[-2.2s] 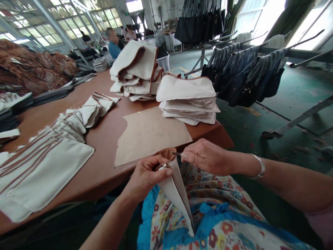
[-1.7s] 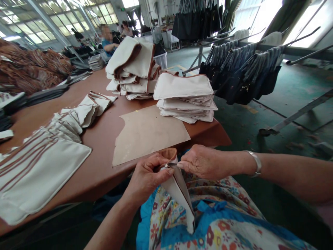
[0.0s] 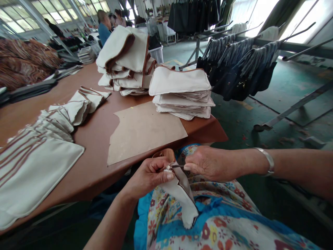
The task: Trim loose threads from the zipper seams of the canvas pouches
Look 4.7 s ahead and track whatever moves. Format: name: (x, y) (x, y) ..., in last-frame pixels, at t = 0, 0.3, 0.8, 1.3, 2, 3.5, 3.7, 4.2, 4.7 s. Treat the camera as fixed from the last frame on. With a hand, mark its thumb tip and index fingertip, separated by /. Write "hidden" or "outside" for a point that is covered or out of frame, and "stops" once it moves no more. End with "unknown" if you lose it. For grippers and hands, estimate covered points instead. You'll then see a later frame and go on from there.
white canvas pouch with brown trim: (180, 189) (180, 190) (181, 189) (182, 188) (184, 189) (188, 186) (189, 186) (186, 180) (179, 176)
metal thread snips: (182, 167) (182, 169) (182, 170) (184, 162) (187, 169) (190, 169) (189, 168) (189, 138) (178, 138)
left hand: (175, 176)/(168, 180) (175, 177)/(169, 182) (178, 179)/(169, 183) (177, 173)/(177, 176) (179, 175)/(177, 177) (183, 173)/(177, 176) (184, 172)/(181, 177) (178, 166)/(178, 174) (172, 164)/(168, 166)
right hand: (189, 170)/(197, 175) (188, 172)/(198, 174) (189, 174)/(198, 177) (188, 165)/(199, 174) (195, 175)/(204, 184) (195, 175)/(205, 186) (192, 175)/(202, 184) (186, 156)/(180, 150) (174, 145)/(179, 147)

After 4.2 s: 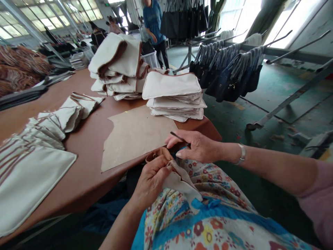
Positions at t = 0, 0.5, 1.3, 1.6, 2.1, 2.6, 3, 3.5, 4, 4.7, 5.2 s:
white canvas pouch with brown trim: (180, 181) (173, 178) (168, 184) (168, 185) (174, 188) (166, 183) (166, 180) (170, 181) (173, 181) (171, 181) (177, 180)
metal thread snips: (181, 140) (171, 140) (172, 156) (173, 158) (173, 167) (167, 141) (163, 139) (166, 143) (171, 141) (176, 153) (177, 142)
left hand: (172, 167)/(172, 175) (165, 165)/(162, 168) (166, 164)/(164, 168) (168, 165)/(166, 170) (175, 171)/(168, 176) (162, 158)/(162, 165) (157, 156)/(158, 162) (156, 159)/(159, 163) (156, 160)/(159, 160) (145, 151)/(147, 155) (164, 161)/(166, 160)
right hand: (179, 157)/(172, 151) (167, 147)/(172, 148) (174, 157)/(186, 159) (176, 159)/(187, 161) (176, 167)/(188, 173) (163, 156)/(161, 154) (157, 150)/(164, 153) (164, 157)/(166, 160) (166, 157)/(166, 160) (170, 167)/(170, 169) (170, 158)/(169, 161)

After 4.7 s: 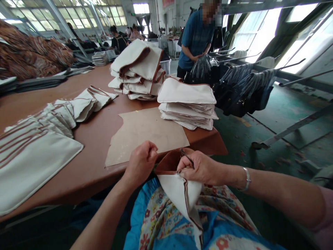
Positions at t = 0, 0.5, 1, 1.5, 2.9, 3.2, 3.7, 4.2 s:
white canvas pouch with brown trim: (181, 186) (187, 186) (188, 184) (185, 186) (186, 194) (187, 194) (185, 186) (184, 187)
metal thread snips: (188, 158) (191, 147) (191, 148) (188, 154) (200, 191) (202, 172) (191, 147) (192, 151)
left hand: (157, 151)/(158, 155) (175, 164)/(177, 164) (175, 164)/(179, 166) (169, 163)/(171, 166) (186, 169)/(183, 180) (185, 169)/(182, 176) (179, 167)/(178, 173) (179, 167)/(177, 173)
right hand: (182, 171)/(180, 173) (182, 162)/(179, 165) (183, 163)/(180, 166) (183, 167)/(181, 170) (193, 179)/(188, 177) (192, 172)/(187, 165) (187, 155)/(191, 166) (190, 173)/(189, 171)

